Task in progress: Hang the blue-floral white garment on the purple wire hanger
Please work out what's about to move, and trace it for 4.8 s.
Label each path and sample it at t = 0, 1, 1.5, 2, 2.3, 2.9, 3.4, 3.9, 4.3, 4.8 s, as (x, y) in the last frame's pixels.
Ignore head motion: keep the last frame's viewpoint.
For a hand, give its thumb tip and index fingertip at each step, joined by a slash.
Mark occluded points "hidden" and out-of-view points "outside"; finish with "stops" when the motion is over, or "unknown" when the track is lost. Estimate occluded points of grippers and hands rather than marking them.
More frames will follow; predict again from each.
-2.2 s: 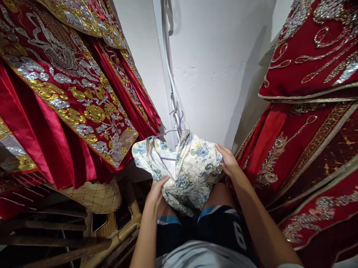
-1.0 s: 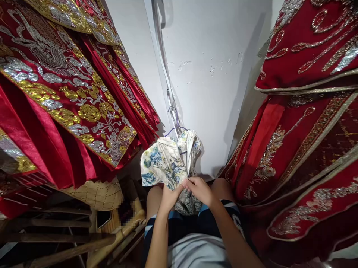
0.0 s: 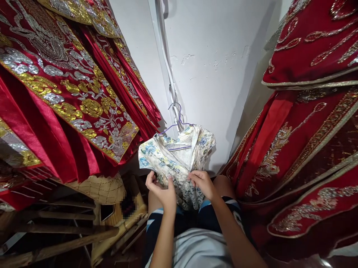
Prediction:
white blue-floral garment: (179, 164) (179, 161) (184, 162) (183, 158) (186, 155) (196, 171) (192, 201) (188, 176) (177, 181) (181, 173)
left hand: (168, 176)/(153, 172) (188, 183)/(186, 186) (179, 145)/(179, 136) (145, 137)/(149, 138) unknown
right hand: (189, 173)/(188, 182) (181, 137)/(182, 144) (181, 138)/(183, 145) (187, 155)/(189, 163) (186, 163)/(188, 171) (198, 162)/(196, 169) (196, 199)/(194, 193) (193, 143)/(187, 134) (186, 145)/(189, 149) (199, 146)/(203, 151)

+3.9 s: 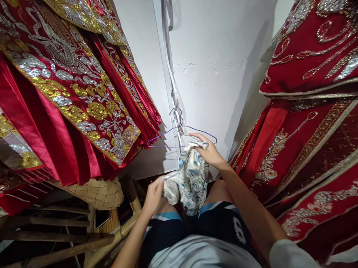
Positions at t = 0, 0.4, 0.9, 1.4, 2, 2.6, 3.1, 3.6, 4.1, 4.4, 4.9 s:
white blue-floral garment: (189, 180) (178, 185) (182, 177) (179, 182) (182, 179) (193, 170) (196, 165) (190, 168) (191, 165) (190, 162) (194, 160)
purple wire hanger: (181, 136) (181, 136) (181, 136) (181, 136) (192, 133) (192, 131) (186, 127) (183, 130) (186, 124) (182, 123) (190, 120)
left hand: (166, 179)/(166, 184) (159, 181)/(152, 191) (153, 158)/(155, 152) (151, 169)/(154, 167) (163, 144)/(165, 145) (162, 144)/(162, 149) (153, 142)/(154, 143) (151, 142)/(152, 145) (160, 134)/(160, 136) (154, 137)/(154, 139) (162, 135)/(163, 136)
right hand: (194, 147)/(188, 138) (187, 149)/(189, 153) (200, 150)/(204, 155) (196, 153)/(200, 158) (197, 155)/(194, 155) (222, 140)/(221, 131) (212, 143)/(208, 143) (216, 139)/(209, 143) (229, 129)/(222, 130) (223, 124)/(216, 125) (237, 123)/(230, 126)

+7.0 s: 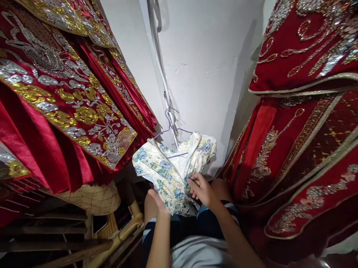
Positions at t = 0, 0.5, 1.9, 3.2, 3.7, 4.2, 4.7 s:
white blue-floral garment: (173, 170) (170, 169) (174, 166) (187, 163) (191, 184) (182, 184) (168, 178)
left hand: (165, 181)/(175, 176) (184, 184)/(184, 179) (183, 185)/(186, 187) (168, 173)/(168, 178) (183, 171)/(186, 173) (170, 189)/(169, 194) (141, 172)/(145, 173)
right hand: (187, 179)/(190, 182) (189, 179)/(190, 188) (175, 138)/(174, 142) (195, 174)/(196, 180) unknown

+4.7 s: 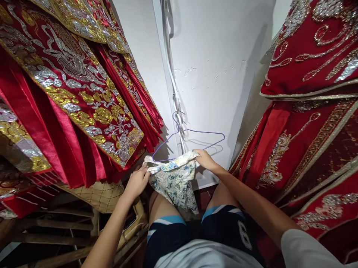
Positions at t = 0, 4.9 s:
white blue-floral garment: (175, 179) (183, 165)
left hand: (149, 171)/(152, 173) (179, 182)/(176, 179)
right hand: (196, 158)/(192, 159) (190, 177)/(190, 186)

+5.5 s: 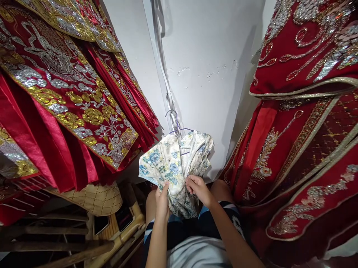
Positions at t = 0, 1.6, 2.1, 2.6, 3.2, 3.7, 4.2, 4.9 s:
white blue-floral garment: (176, 167) (182, 165) (187, 163) (193, 161) (197, 164) (206, 186) (194, 191) (174, 178)
left hand: (168, 182)/(162, 179) (160, 144)/(162, 143) (157, 173)/(159, 170) (182, 180)/(180, 179) (182, 170)/(186, 170) (185, 184)/(186, 169) (182, 193)/(178, 199) (146, 169)/(148, 172)
right hand: (185, 178)/(187, 187) (180, 159)/(183, 164) (189, 173)/(193, 178) (192, 176)/(197, 181) (188, 174)/(183, 170) (184, 190)/(189, 193) (202, 167)/(210, 170) (191, 153)/(195, 155)

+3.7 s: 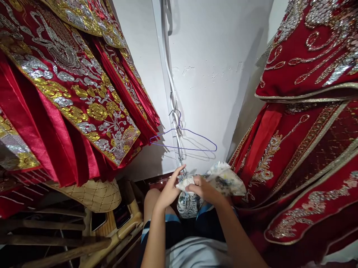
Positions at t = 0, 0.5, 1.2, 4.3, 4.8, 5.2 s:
white blue-floral garment: (207, 186) (194, 191) (174, 177) (169, 167) (171, 175) (169, 174)
purple wire hanger: (181, 138) (181, 138) (181, 138) hidden (178, 131) (178, 131)
left hand: (186, 184)/(187, 169) (182, 192)/(178, 199) (147, 167)/(148, 170) unknown
right hand: (185, 190)/(190, 193) (204, 168)/(211, 171) (193, 153)/(196, 156) (189, 181)/(180, 186) (188, 179)/(190, 187) (186, 174)/(190, 183)

